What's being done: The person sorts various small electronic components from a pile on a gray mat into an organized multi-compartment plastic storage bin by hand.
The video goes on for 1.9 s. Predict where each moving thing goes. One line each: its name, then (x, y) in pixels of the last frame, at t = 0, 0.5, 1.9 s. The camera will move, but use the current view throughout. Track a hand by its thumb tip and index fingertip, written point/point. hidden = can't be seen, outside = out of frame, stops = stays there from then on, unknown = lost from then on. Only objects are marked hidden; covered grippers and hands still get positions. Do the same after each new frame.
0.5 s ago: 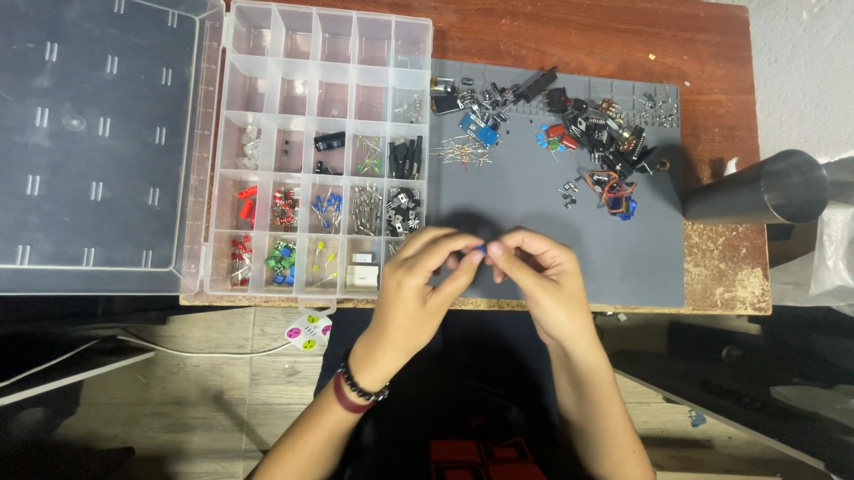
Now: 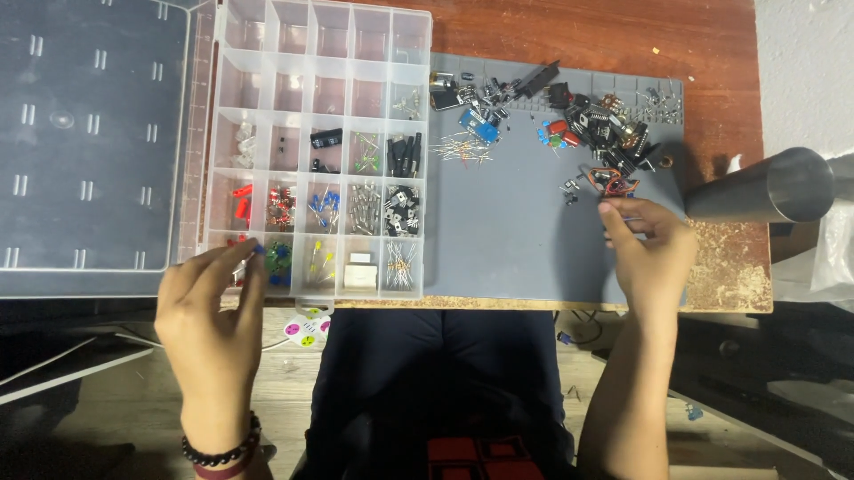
small blue component: (259, 249) (279, 250) hidden
tiny black component: (570, 195) (571, 197) (519, 236)
left hand: (260, 260)/(250, 243) (274, 263)/(266, 247) (512, 234)/(517, 228)
right hand: (609, 206)/(607, 204) (567, 205)/(580, 197) (524, 228)/(513, 240)

